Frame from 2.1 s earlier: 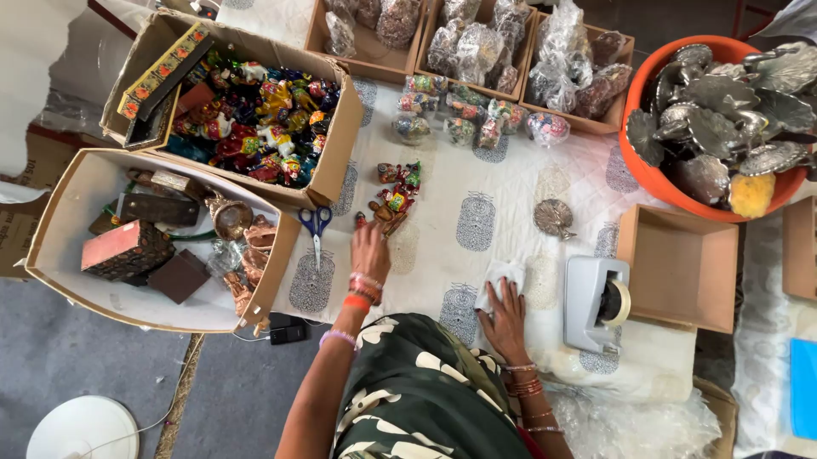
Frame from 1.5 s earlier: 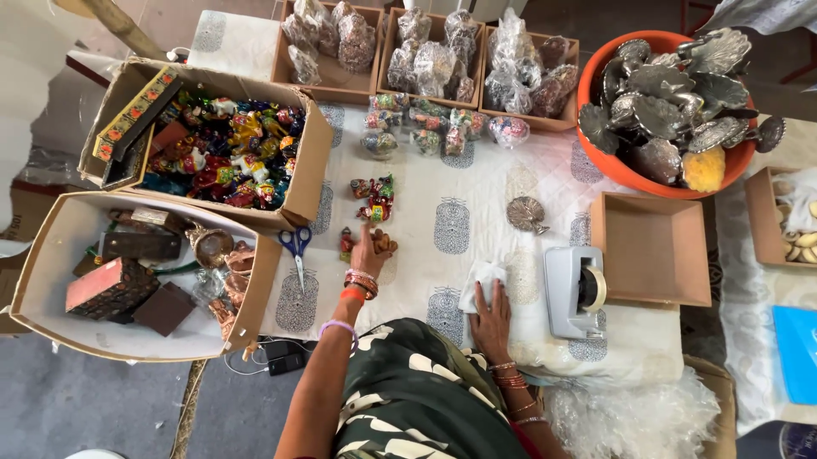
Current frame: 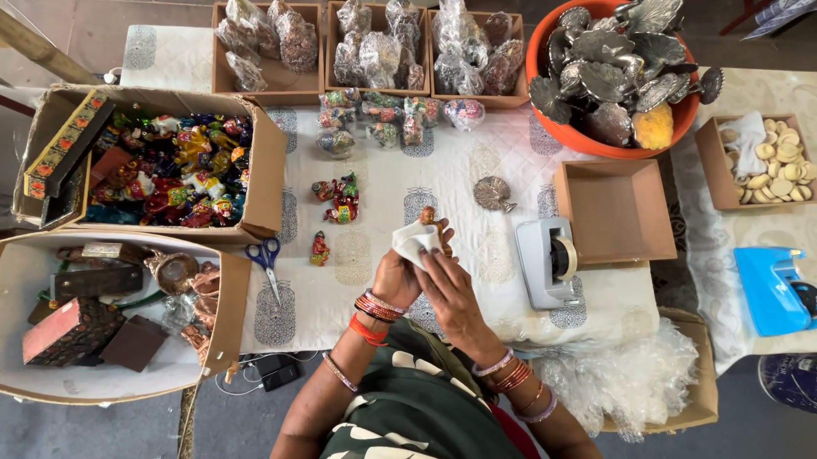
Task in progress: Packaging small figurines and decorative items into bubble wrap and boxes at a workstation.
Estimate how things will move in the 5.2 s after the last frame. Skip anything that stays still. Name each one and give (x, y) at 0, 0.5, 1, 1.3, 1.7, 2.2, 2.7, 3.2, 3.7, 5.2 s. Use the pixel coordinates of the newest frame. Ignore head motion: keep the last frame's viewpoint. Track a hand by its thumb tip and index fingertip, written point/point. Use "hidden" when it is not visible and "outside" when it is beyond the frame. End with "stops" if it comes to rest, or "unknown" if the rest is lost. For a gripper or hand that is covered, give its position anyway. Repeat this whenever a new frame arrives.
brown seated Buddha figurine: (430, 231) (432, 245) (436, 247) (437, 249) (422, 255) (418, 254) (409, 258) (411, 258) (419, 253) (409, 236)
white wiping cloth: (415, 244) (491, 211) (506, 238) (491, 228) (426, 221) (421, 220) (413, 230) (415, 232) (426, 229) (406, 254)
left hand: (412, 237)/(438, 222) (410, 234)/(437, 216) (413, 235)/(446, 221) (407, 232)/(446, 222) (404, 234)/(436, 234) (398, 233)/(432, 235) (384, 230)/(426, 228) (398, 237)/(423, 237) (406, 233)/(429, 242) (366, 226)/(415, 206)
right hand: (435, 281)/(422, 261) (501, 257)/(495, 221) (504, 267)/(532, 237) (489, 264)/(507, 231) (444, 263)/(419, 237) (437, 266)/(415, 235) (429, 272)/(407, 245) (430, 272)/(414, 245) (443, 265)/(430, 235) (420, 292)/(403, 270)

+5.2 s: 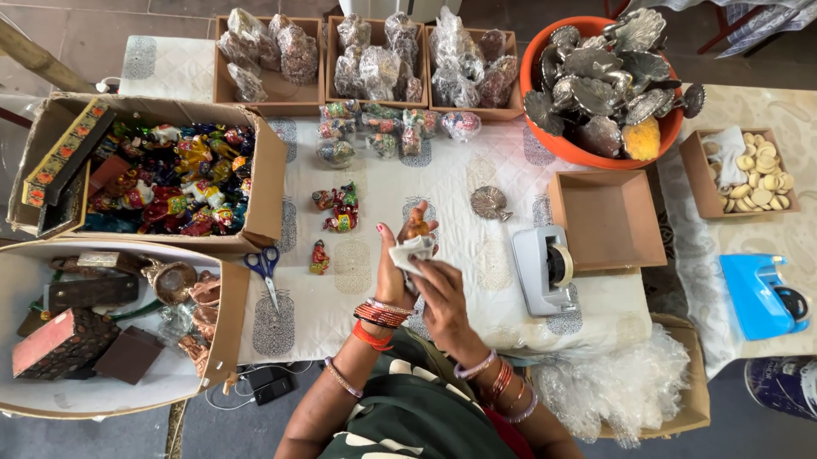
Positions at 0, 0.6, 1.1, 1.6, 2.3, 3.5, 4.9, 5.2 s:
brown seated Buddha figurine: (416, 236) (424, 250) (459, 251) (449, 246) (449, 244) (429, 247) (436, 252) (446, 260)
white wiping cloth: (414, 254) (460, 262) (466, 283) (448, 273) (445, 268) (477, 277) (468, 247) (470, 252)
left hand: (375, 226)/(421, 207) (370, 221)/(438, 220) (395, 223)/(478, 222) (397, 237)/(460, 225) (389, 236)/(459, 225) (377, 219)/(441, 222) (421, 228)/(462, 224) (427, 235)/(459, 240)
right hand: (427, 291)/(411, 269) (474, 285)/(470, 267) (472, 310)/(469, 305) (452, 293)/(437, 275) (448, 288)/(430, 264) (474, 280)/(463, 259) (464, 264)/(451, 259) (471, 257)/(458, 250)

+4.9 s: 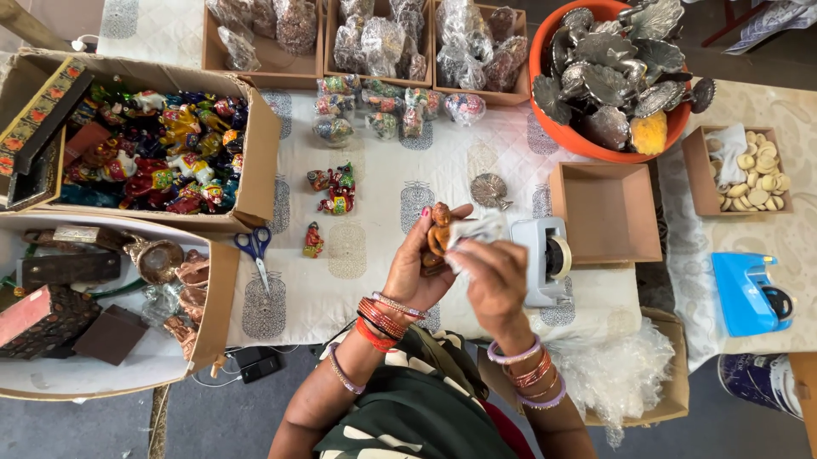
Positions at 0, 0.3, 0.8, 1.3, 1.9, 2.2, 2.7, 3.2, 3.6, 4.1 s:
white wiping cloth: (474, 236) (476, 241) (450, 238) (447, 250) (457, 245) (474, 248) (463, 255) (455, 240) (449, 250) (468, 254)
left hand: (424, 213)/(467, 210) (429, 219)/(462, 227) (414, 222)/(453, 220) (416, 224)/(446, 229) (395, 211)/(422, 222) (411, 210)/(438, 227) (433, 224)/(441, 231) (432, 224)/(438, 229) (407, 212)/(438, 221) (400, 205)/(431, 213)
right hand: (468, 253)/(456, 247) (476, 246)/(464, 239) (438, 258)/(438, 244) (443, 267)/(443, 240) (443, 269)/(444, 260) (467, 254)/(485, 229) (464, 253)/(466, 232) (446, 255)/(439, 239) (446, 266)/(433, 243) (458, 268)/(445, 256)

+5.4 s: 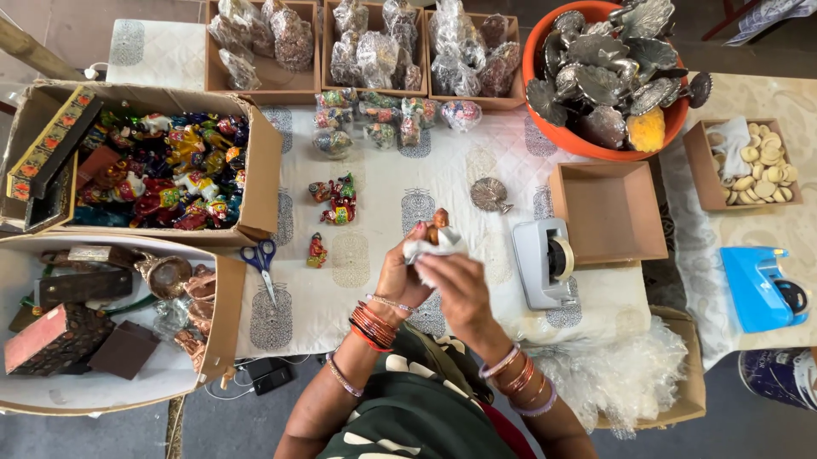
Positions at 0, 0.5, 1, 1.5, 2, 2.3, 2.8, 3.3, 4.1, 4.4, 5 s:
white wiping cloth: (433, 247) (443, 245) (443, 254) (439, 251) (446, 248) (494, 247) (482, 257) (485, 246) (498, 251) stops
right hand: (438, 271)/(428, 259) (450, 267)/(437, 255) (433, 280)/(425, 271) (434, 281)/(420, 268) (443, 278)/(429, 267) (506, 260)/(490, 238) (496, 271)/(490, 250) (500, 259)/(491, 240) (518, 265)/(505, 240) (517, 266)/(504, 243) (514, 271)/(499, 256)

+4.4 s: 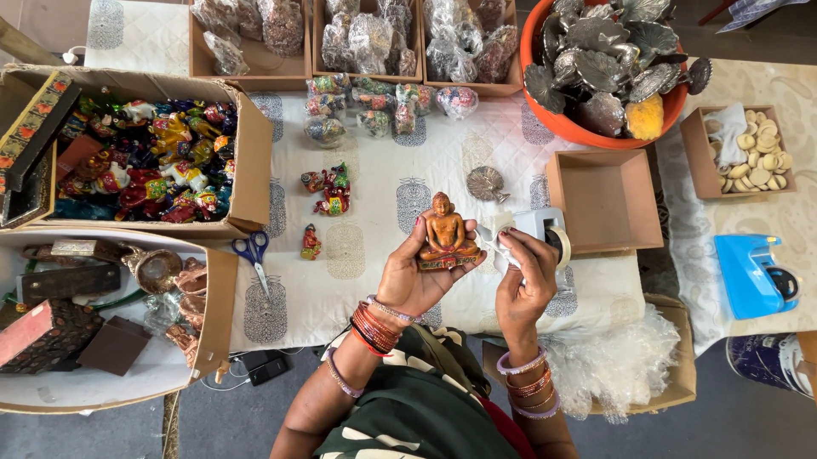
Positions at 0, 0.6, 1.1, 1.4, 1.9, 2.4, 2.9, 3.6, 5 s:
white wiping cloth: (498, 242) (499, 236) (467, 246) (465, 251) (457, 252) (456, 241) (462, 248) (482, 255) (455, 214)
left hand: (416, 219)/(446, 206) (415, 219)/(450, 209) (435, 232)/(439, 220) (433, 233)/(438, 224) (432, 233)/(438, 224) (431, 233)/(436, 223) (426, 228)/(433, 217) (422, 227)/(430, 213) (419, 230)/(449, 220)
right hand: (518, 257)/(505, 234) (515, 262)/(499, 247) (489, 264)/(466, 254) (483, 262)/(470, 250) (481, 262)/(467, 254) (474, 257)/(461, 245) (479, 265)/(469, 255) (480, 252)/(485, 228) (464, 243)/(453, 215)

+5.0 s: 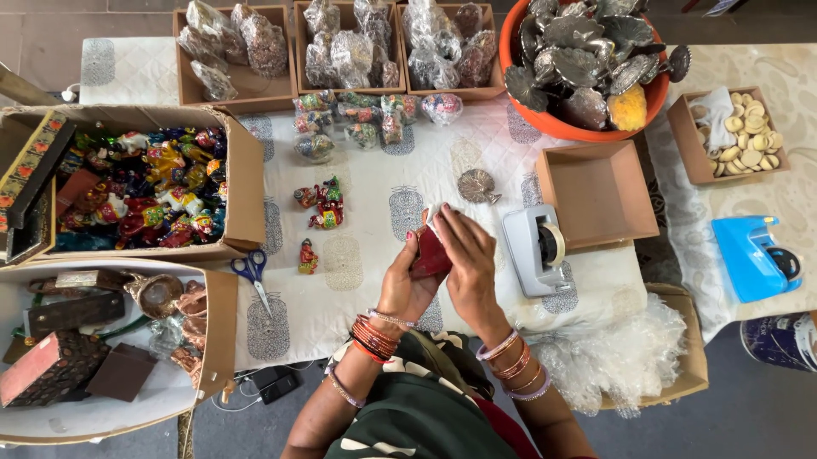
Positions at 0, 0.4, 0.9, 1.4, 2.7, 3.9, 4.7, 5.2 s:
brown seated Buddha figurine: (430, 251) (416, 255) (420, 257) (415, 258) hidden (406, 230) (416, 237) (422, 242)
white wiping cloth: (439, 218) (440, 218) (430, 226) (432, 217) (414, 229) (413, 244) (405, 222) (423, 218)
left hand: (407, 237)/(436, 225) (395, 233)/(429, 224) (400, 235)/(430, 233) (390, 230)/(425, 224) (390, 239)/(418, 232) (389, 234)/(411, 213) (402, 233)/(424, 221) (425, 248)/(429, 227)
right hand: (451, 246)/(436, 219) (432, 256)/(411, 232) (435, 240)/(422, 213) (424, 242)/(410, 218) (404, 270)/(401, 231) (406, 285)/(406, 242) (410, 247)/(419, 200) (433, 220)/(429, 213)

